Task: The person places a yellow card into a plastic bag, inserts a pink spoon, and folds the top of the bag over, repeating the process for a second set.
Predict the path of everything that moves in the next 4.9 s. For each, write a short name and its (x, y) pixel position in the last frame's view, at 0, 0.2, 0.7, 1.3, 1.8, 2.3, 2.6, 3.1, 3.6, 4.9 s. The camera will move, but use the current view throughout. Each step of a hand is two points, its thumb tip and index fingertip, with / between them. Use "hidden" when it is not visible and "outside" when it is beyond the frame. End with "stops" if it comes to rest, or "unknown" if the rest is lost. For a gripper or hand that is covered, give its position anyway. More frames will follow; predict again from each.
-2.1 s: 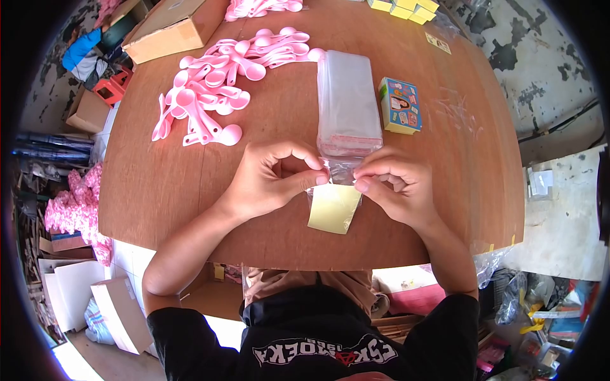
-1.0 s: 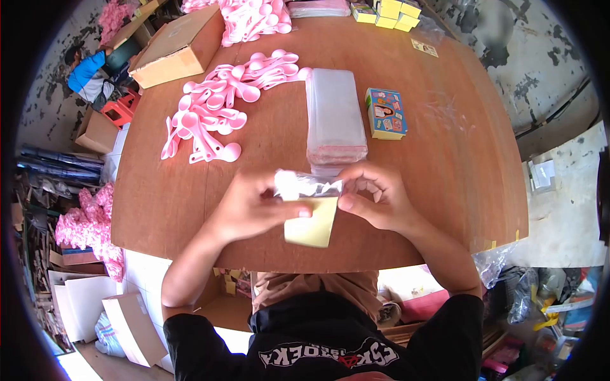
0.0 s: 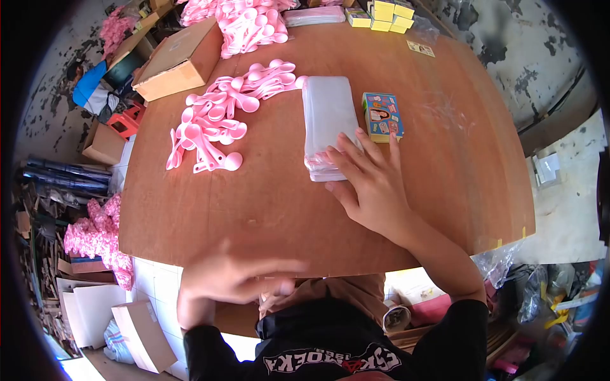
clear plastic bag: (330, 122) (330, 122) (329, 121) (295, 174) (268, 175) (288, 192) (309, 204) (307, 207) (305, 210) (316, 206)
yellow card with printed blue front: (383, 113) (383, 113) (383, 113) (383, 113) (382, 114) (398, 106) (353, 157) (344, 163) (337, 163) (310, 216)
left hand: (289, 285)/(296, 264) (297, 195)/(303, 178) (306, 185)/(313, 157) (296, 176)/(301, 157) (256, 148)/(256, 141) (287, 166)/(294, 172) (305, 190)/(310, 191) (302, 199)/(307, 197) (300, 201)/(304, 201) (323, 194)/(322, 190)
right hand: (333, 182)/(337, 148) (334, 180)/(336, 147) (335, 180)/(337, 146) (326, 227)/(314, 194) (388, 135)/(388, 116) (422, 118)/(419, 113) (378, 154)/(374, 147) (365, 153)/(364, 151) (362, 152)/(358, 153) (335, 191)/(331, 183)

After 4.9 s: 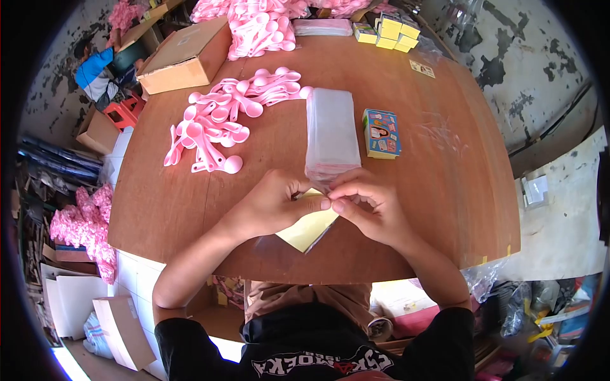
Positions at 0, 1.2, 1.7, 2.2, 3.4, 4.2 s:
clear plastic bag: (313, 214) (313, 236) (308, 242) (303, 225) (312, 224) (313, 221)
yellow card with printed blue front: (307, 224) (271, 260) (267, 263) (270, 253) (292, 238) (297, 232)
pink plastic spoon: (244, 102) (244, 102) (264, 101) (297, 101) (348, 181) (363, 166)
left hand: (322, 204)/(321, 200) (312, 261)/(319, 243) (309, 265)/(323, 243) (314, 242)/(314, 220) (325, 212)/(329, 204) (321, 205)/(322, 203)
right hand: (335, 202)/(331, 194) (265, 127)/(267, 120) (243, 97)/(241, 96) (300, 105)/(307, 54) (361, 165)/(371, 140) (377, 160)/(396, 136)

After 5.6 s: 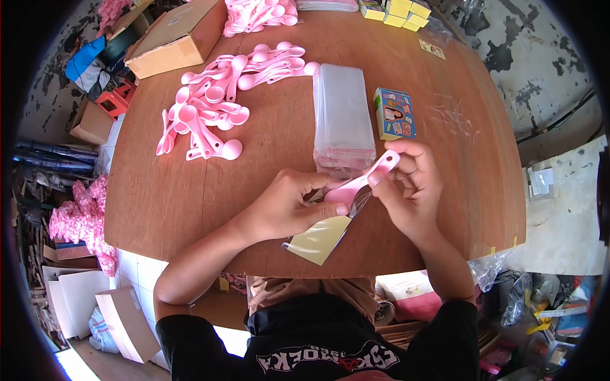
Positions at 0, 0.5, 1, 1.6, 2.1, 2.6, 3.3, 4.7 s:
clear plastic bag: (330, 221) (322, 220) (321, 220) (314, 223) (313, 225) (314, 237) (332, 236) (340, 199)
yellow card with printed blue front: (319, 236) (309, 236) (308, 236) (302, 239) (300, 239) (297, 252) (310, 253) (334, 225)
pink plastic spoon: (362, 181) (393, 149) (375, 164) (347, 188) (330, 199) (331, 219) (337, 227) (349, 202)
left hand: (344, 207)/(346, 191) (334, 197)/(337, 193) (335, 200)/(338, 192) (336, 179)/(341, 183) (334, 177)/(335, 185) (338, 199)/(343, 185) (329, 209)/(353, 190) (348, 228)/(352, 184)
right hand: (372, 173)/(387, 144) (415, 141)/(433, 118) (393, 154)/(408, 126) (359, 177)/(371, 152) (349, 183)/(351, 178) (351, 187)/(353, 181) (390, 187)/(396, 184) (352, 170)/(351, 161)

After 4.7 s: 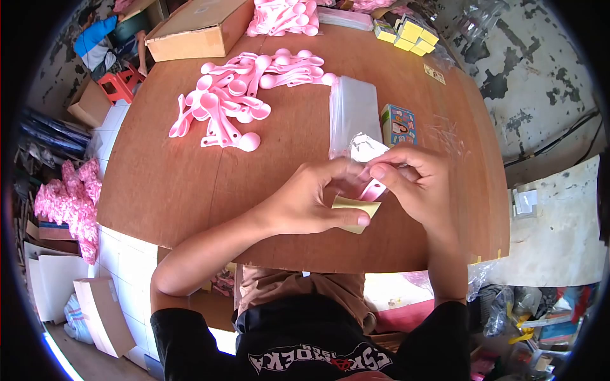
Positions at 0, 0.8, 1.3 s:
clear plastic bag: (362, 190) (350, 185) (349, 187)
yellow card with printed blue front: (355, 212) (345, 205) (346, 201)
pink plastic spoon: (370, 193) (359, 177) (360, 175)
left hand: (367, 216)/(372, 179) (339, 153)/(344, 153) (332, 160)/(343, 153)

